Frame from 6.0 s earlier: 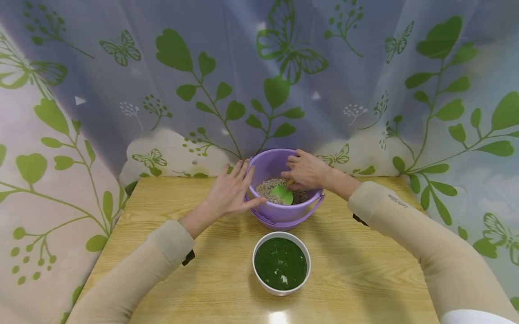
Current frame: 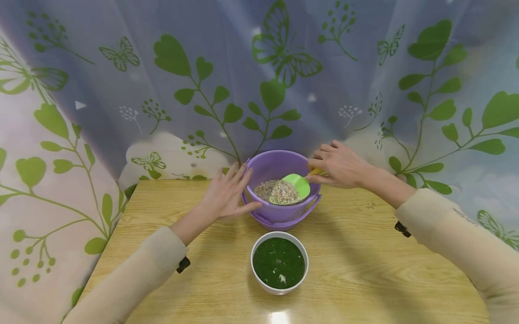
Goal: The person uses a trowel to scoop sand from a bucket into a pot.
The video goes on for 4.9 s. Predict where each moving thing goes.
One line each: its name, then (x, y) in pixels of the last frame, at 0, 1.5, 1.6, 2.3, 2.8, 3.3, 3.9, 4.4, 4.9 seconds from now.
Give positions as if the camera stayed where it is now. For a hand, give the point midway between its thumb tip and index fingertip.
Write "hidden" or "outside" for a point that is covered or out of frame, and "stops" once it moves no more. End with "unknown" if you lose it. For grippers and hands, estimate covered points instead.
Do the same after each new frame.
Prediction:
green toy trowel with yellow handle: (298, 184) (298, 209) (298, 212) (298, 223) (296, 229) (295, 237) (293, 243) (293, 244) (290, 242)
left hand: (257, 184) (257, 228) (257, 231) (263, 244) stops
right hand: (308, 175) (307, 195) (306, 197) (307, 206) (304, 212) (303, 219) (301, 224) stops

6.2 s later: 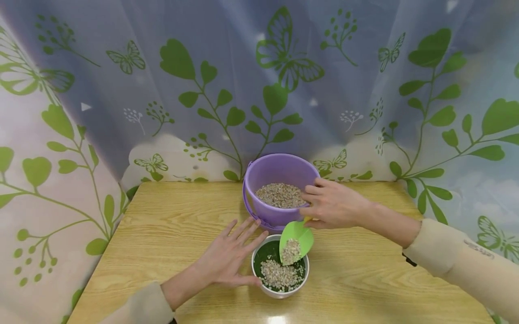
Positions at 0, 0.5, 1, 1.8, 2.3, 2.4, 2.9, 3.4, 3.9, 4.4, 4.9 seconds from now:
green toy trowel with yellow handle: (298, 236) (299, 232) (301, 229) (300, 225) (300, 206) (301, 203) (300, 185) (294, 180) (291, 178) (290, 177) (285, 176)
right hand: (304, 218) (305, 215) (307, 211) (309, 206) (314, 190) (313, 186) (314, 171) (306, 168) (300, 168) (297, 167) (292, 167)

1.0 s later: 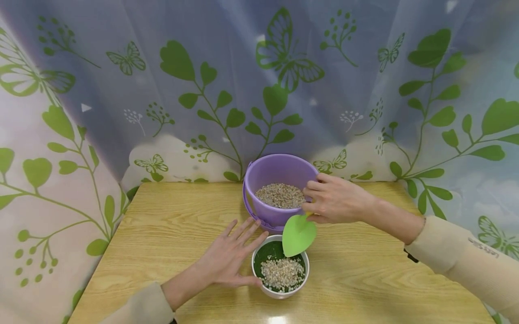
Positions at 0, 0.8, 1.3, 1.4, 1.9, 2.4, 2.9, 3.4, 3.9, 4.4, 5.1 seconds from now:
green toy trowel with yellow handle: (301, 229) (300, 225) (300, 207) (300, 203) (299, 185) (294, 181) (291, 178) (290, 177) (285, 177) (285, 173) (282, 176)
left hand: (265, 252) (262, 247) (260, 236) (259, 233) (260, 219) (262, 205) (261, 195) (262, 189) stops
right hand: (307, 211) (309, 207) (314, 190) (313, 186) (314, 171) (305, 169) (300, 169) (297, 168) (292, 167) (291, 165) (287, 166)

